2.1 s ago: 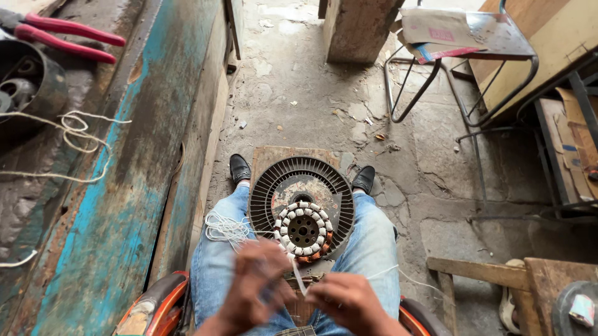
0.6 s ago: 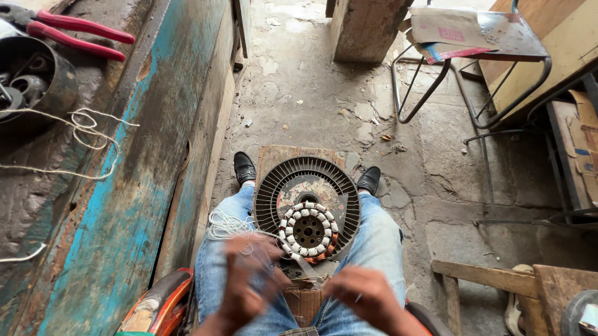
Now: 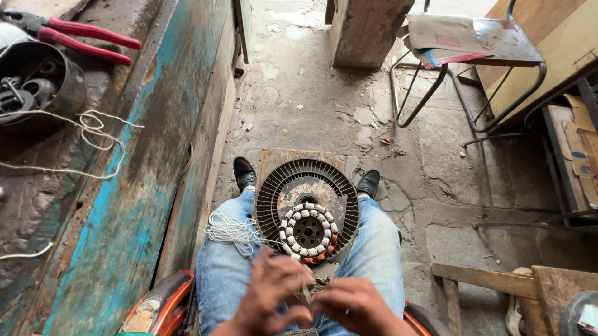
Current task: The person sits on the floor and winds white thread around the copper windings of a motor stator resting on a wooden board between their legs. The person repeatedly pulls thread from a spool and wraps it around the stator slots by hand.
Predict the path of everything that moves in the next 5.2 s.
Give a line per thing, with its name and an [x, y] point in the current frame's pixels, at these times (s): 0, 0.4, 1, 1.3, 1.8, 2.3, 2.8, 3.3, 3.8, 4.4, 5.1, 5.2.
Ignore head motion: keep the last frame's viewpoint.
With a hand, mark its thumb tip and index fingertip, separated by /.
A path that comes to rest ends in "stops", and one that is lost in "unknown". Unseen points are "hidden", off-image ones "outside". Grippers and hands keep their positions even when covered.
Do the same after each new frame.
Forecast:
left hand: [301, 306]/[298, 285] [213, 231]/[221, 230] [310, 335]/[314, 333] [305, 335]/outside [317, 322]/[309, 319] [318, 326]/[319, 322] [286, 286]/[297, 276] [306, 311]/[307, 299] [308, 310]/[310, 305] [308, 299]/[297, 303] [298, 282]/[296, 286] [296, 279]/[297, 279]
right hand: [322, 306]/[322, 300] [359, 268]/[359, 264] [358, 271]/[341, 261] [421, 229]/[407, 219] [328, 292]/[310, 291] [364, 249]/[349, 245] [335, 274]/[331, 257] [324, 300]/[321, 290] [322, 308]/[320, 299] [328, 292]/[335, 289] [318, 282]/[320, 279] [319, 275]/[321, 273]

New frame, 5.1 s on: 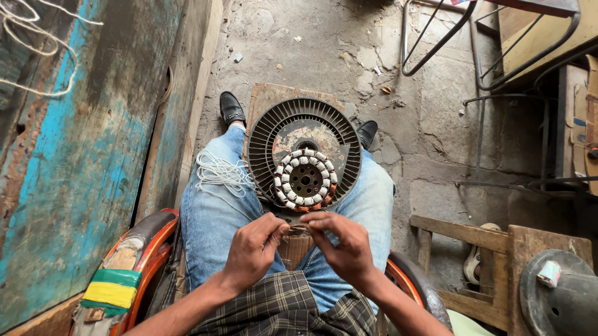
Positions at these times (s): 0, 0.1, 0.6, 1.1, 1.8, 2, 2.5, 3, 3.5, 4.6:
long white thread: [226, 175] [225, 176] [226, 176] [227, 176] [227, 175] [228, 176] [227, 176] [293, 231] [289, 228] [296, 212]
left hand: [287, 227]/[284, 231] [285, 225]/[286, 225] [280, 221]/[279, 212] [286, 227]/[284, 213] [284, 219]/[291, 210] [285, 220]/[291, 208] [288, 225]/[290, 214] [307, 257]/[311, 247] [300, 257]/[311, 257] [294, 233]/[297, 231]
right hand: [308, 229]/[310, 227] [309, 223]/[312, 221] [315, 212]/[321, 213] [310, 204]/[315, 204] [301, 204]/[300, 198] [304, 195]/[304, 192] [308, 200]/[305, 182] [288, 307]/[277, 293] [329, 285]/[318, 255] [503, 191]/[515, 180]

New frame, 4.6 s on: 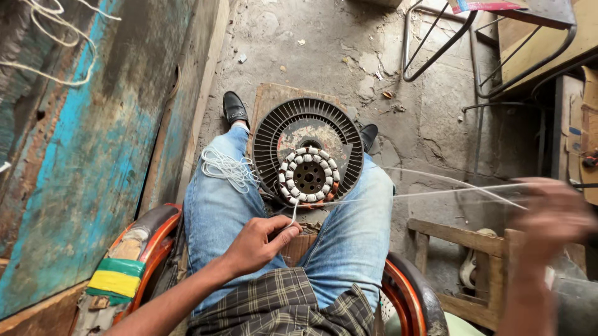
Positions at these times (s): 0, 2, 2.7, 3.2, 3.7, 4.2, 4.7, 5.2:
long white thread: [297, 211] [280, 207] [291, 211] [291, 214] [333, 207] [299, 229] [317, 209] [357, 229]
left hand: [295, 231]/[297, 229] [272, 224]/[276, 226] [285, 242]/[290, 240] [293, 257]/[298, 251] [292, 250]/[298, 244] [299, 289]/[311, 270] [291, 261]/[283, 251] [247, 235]/[257, 223]
right hand: [500, 196]/[512, 185] [384, 242]/[375, 223] [351, 264]/[348, 258] [384, 204]/[381, 195] [531, 203]/[557, 196] [333, 227]/[341, 215] [345, 224]/[337, 227] [475, 306]/[443, 293]

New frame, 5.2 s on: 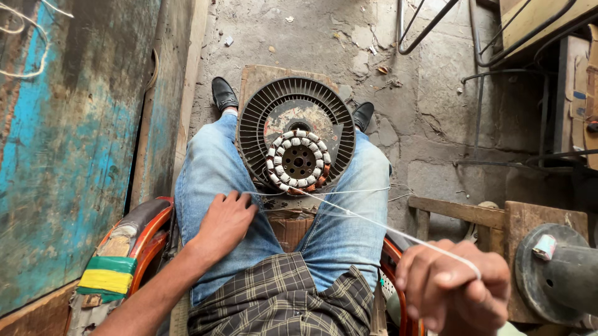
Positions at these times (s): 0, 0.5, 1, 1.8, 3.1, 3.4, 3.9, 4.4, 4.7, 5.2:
long white thread: [348, 212] [296, 221] [270, 188] [314, 204] [289, 206] [315, 200] [326, 192] [372, 176] [337, 188] [373, 178]
left hand: [245, 223]/[254, 210] [301, 232]/[304, 238] [224, 195]/[240, 196] [289, 231]/[296, 225] [277, 203]/[281, 193] [276, 208]/[282, 195] [272, 212]/[282, 202] [271, 211]/[281, 201] [278, 220]/[287, 213] [277, 209]/[288, 195]
right hand: [470, 282]/[436, 272] outside/[262, 330] [341, 197]/[352, 168] [523, 262]/[506, 252] [292, 249]/[290, 245] [379, 221]/[369, 223] [394, 189]/[397, 177] [507, 157]/[513, 146] [387, 183]/[396, 161] [499, 162]/[489, 160]

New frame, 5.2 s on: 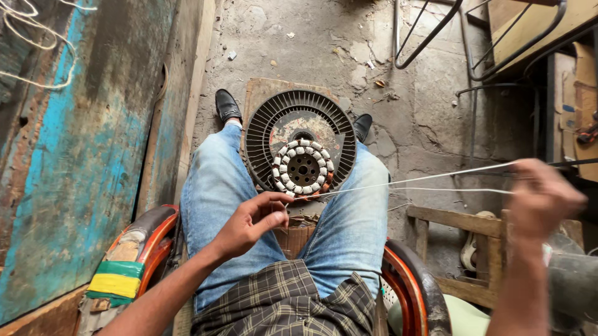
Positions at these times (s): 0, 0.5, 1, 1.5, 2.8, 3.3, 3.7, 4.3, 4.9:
long white thread: [374, 187] [342, 197] [312, 186] [302, 182] [310, 181] [333, 202] [322, 205] [295, 222] [313, 221]
left hand: [280, 217]/[291, 203] [273, 211]/[287, 203] [269, 172]/[273, 155] [284, 202]/[287, 188] [283, 198]/[295, 191] [276, 197]/[293, 190] [287, 203]/[295, 191] [289, 197]/[295, 189] [300, 215]/[302, 214]
right hand: [494, 171]/[485, 169] [292, 222]/[283, 210] [297, 201]/[298, 197] [298, 193]/[301, 192] [323, 223]/[326, 202] [389, 209]/[388, 193] [304, 239]/[309, 212] [306, 230]/[311, 255] [339, 223]/[333, 245]

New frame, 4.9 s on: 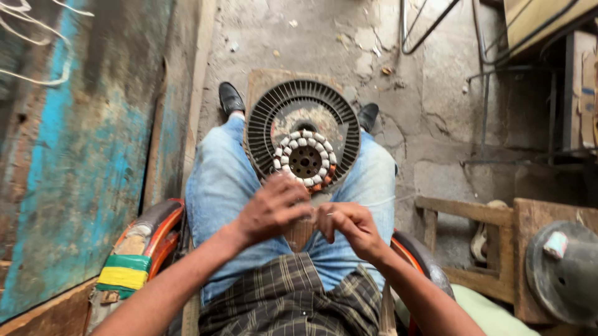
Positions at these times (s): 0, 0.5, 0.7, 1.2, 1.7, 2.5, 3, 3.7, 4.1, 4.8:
long white thread: [318, 213] [333, 197] [329, 199] [316, 200] [299, 170] [291, 170] [256, 178] [245, 166] [243, 155] [238, 158]
left hand: [304, 208]/[306, 206] [315, 222]/[303, 218] [300, 207]/[284, 210] [305, 240]/[311, 206] [277, 194]/[274, 166] [249, 169]/[256, 169] [296, 213]/[304, 199] [283, 188]/[286, 185] [302, 215]/[300, 197] [264, 181]/[272, 175]
right hand: [343, 215]/[338, 237] [359, 182]/[355, 188] [362, 195]/[363, 199] [323, 224]/[325, 218] [327, 209]/[326, 203] [344, 191]/[347, 185] [316, 214]/[317, 207] [325, 204]/[326, 199] [321, 213]/[323, 207] [343, 195]/[341, 188]

